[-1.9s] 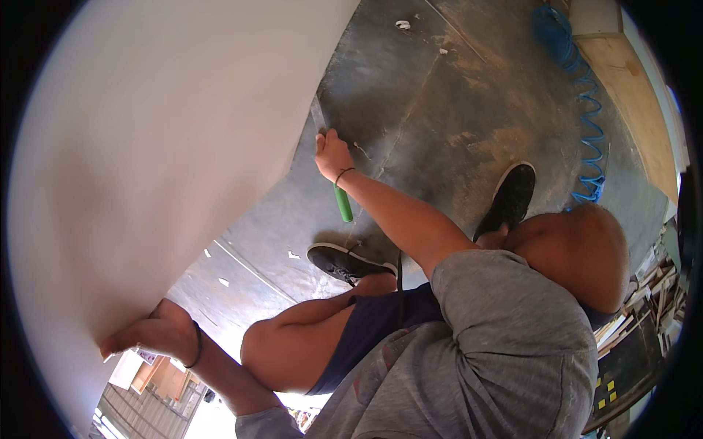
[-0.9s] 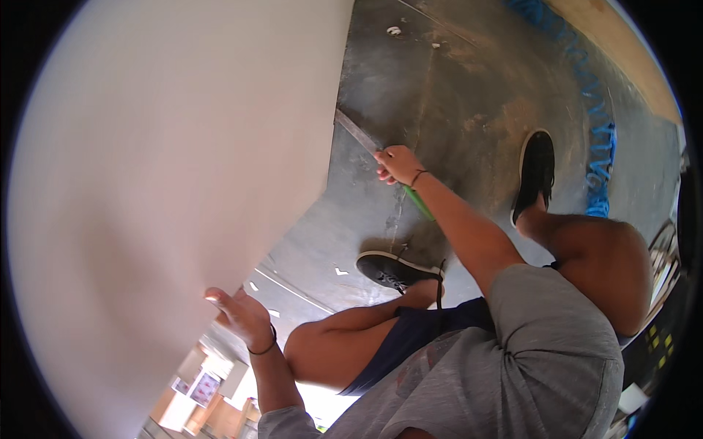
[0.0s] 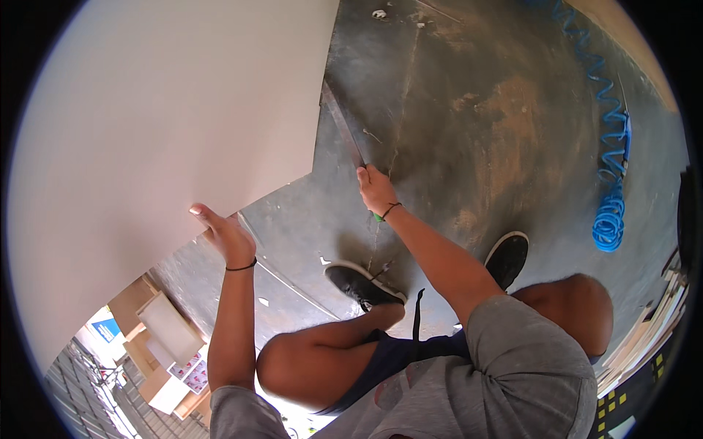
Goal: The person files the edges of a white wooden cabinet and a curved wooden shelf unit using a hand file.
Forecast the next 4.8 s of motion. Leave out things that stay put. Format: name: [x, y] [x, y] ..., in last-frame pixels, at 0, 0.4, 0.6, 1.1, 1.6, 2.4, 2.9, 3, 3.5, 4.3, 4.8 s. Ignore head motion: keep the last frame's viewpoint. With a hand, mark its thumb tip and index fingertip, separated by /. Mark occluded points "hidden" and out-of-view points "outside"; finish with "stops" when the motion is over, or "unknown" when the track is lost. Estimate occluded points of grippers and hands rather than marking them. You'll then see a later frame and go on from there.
hand file with green handle: [356, 154] [351, 161] [347, 159] [340, 159] [345, 155] [351, 181] [351, 177] [349, 179] [344, 178] [366, 180] [355, 183]
left hand: [193, 210]/[193, 192] [197, 201]/[201, 183] [195, 201]/[201, 183] [197, 198]/[195, 181] [237, 186]/[249, 176] [305, 167]/[295, 157] [343, 157]/[294, 168] [340, 156]/[294, 169] [339, 156]/[296, 169] [319, 158]/[303, 157] [279, 167]/[276, 162]
right hand: [360, 170]/[363, 180] [353, 172]/[357, 181] [348, 167]/[352, 178] [338, 160]/[344, 167] [347, 157]/[352, 155] [353, 194]/[352, 206] [352, 192]/[358, 200] [351, 192]/[357, 200] [342, 184]/[349, 189] [369, 198]/[374, 206] [358, 199]/[365, 208]

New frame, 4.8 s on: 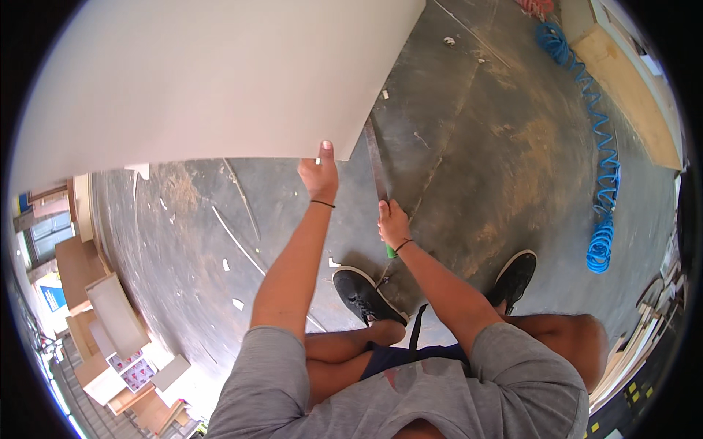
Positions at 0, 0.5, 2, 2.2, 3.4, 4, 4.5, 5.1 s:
hand file with green handle: [380, 187] [386, 183] [373, 176] [373, 173] [364, 195] [368, 192] [367, 212] [362, 214]
left hand: [328, 141]/[318, 139] [109, 82]/[136, 65] [68, 124]/[122, 106] [63, 122]/[119, 108] [67, 124]/[91, 109] [64, 131]/[114, 105] [151, 116]/[131, 109] [368, 168]/[334, 148]
right hand: [380, 202]/[384, 214] [386, 190]/[384, 203] [368, 174]/[374, 183] [368, 173]/[373, 182] [361, 197]/[366, 206] [367, 196]/[372, 204] [367, 223]/[370, 233] [360, 226]/[365, 235]

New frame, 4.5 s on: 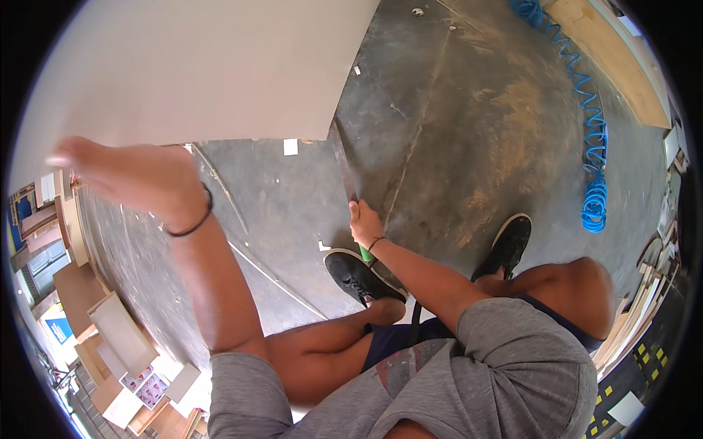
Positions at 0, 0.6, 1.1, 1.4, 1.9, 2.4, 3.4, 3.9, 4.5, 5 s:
hand file with green handle: [350, 191] [344, 195] [340, 196] [336, 196] [333, 199] [349, 192] [500, 47] [582, 1] [412, 59] [365, 70]
left hand: [110, 116]/[94, 116] [346, 146]/[309, 131] [337, 142]/[308, 133] [334, 140]/[304, 133] [328, 141]/[307, 134] [324, 137]/[317, 136] [318, 128]/[331, 133] [330, 127]/[338, 127] [221, 168]/[238, 155] [312, 170]/[326, 162]
right hand: [351, 202]/[356, 212] [345, 206]/[351, 215] [338, 204]/[344, 211] [335, 203]/[341, 210] [329, 202]/[335, 208] [351, 202]/[356, 209] [475, 39]/[487, 58] unknown

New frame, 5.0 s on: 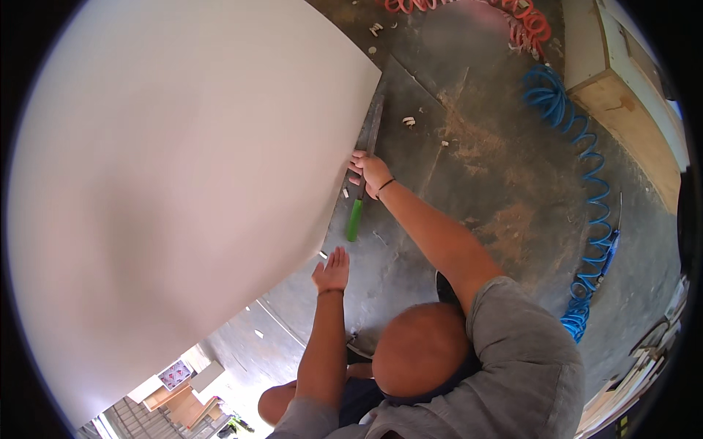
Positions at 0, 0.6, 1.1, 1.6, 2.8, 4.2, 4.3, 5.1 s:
hand file with green handle: [366, 171] [396, 184] [418, 164] [433, 127] [443, 135] [394, 148] [394, 151] [396, 158]
left hand: [317, 261]/[331, 251] [332, 223]/[329, 213] [328, 220]/[327, 209] [268, 295]/[275, 287] [147, 371]/[137, 322] [147, 371]/[132, 314] [146, 370]/[132, 313] [138, 361]/[129, 314]
right hand: [356, 160]/[350, 152] [385, 174]/[387, 166] [411, 156]/[415, 140] [389, 100]/[398, 88] [443, 144]/[449, 136] [396, 142]/[397, 149] [395, 141]/[397, 148] [404, 152]/[405, 160]

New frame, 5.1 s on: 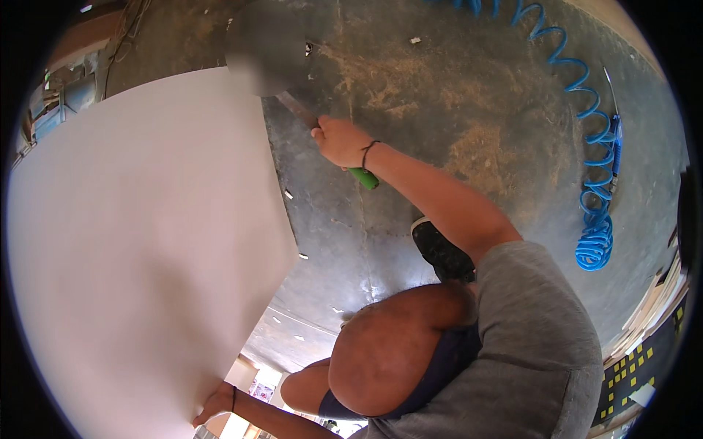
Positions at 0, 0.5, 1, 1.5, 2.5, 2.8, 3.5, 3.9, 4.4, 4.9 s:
hand file with green handle: [322, 134] [338, 150] [345, 167] [345, 167] [362, 170] [360, 131] [337, 130] [341, 141] [346, 164] [337, 174]
right hand: [315, 131]/[323, 137] [341, 162]/[347, 167] [266, 64]/[261, 64] [261, 67]/[258, 67] [363, 180]/[361, 167] [345, 131]/[351, 142] [311, 127]/[321, 130] [313, 137]/[324, 139] [317, 157]/[327, 158] [309, 163]/[319, 163]

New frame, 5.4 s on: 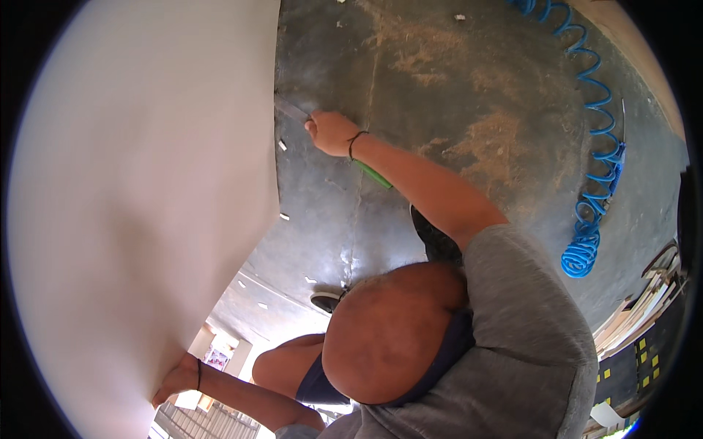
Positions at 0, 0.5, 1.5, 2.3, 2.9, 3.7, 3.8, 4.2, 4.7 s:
hand file with green handle: [332, 139] [337, 148] [332, 161] [341, 161] [334, 164] [331, 92] [335, 91] [335, 93] [351, 103]
right hand: [311, 124]/[316, 126] [313, 132]/[319, 133] [313, 145]/[320, 147] [318, 149]/[323, 148] [312, 145]/[319, 148] [312, 68]/[321, 72] [310, 69]/[318, 72] [312, 75]/[321, 79] [322, 91]/[331, 96]

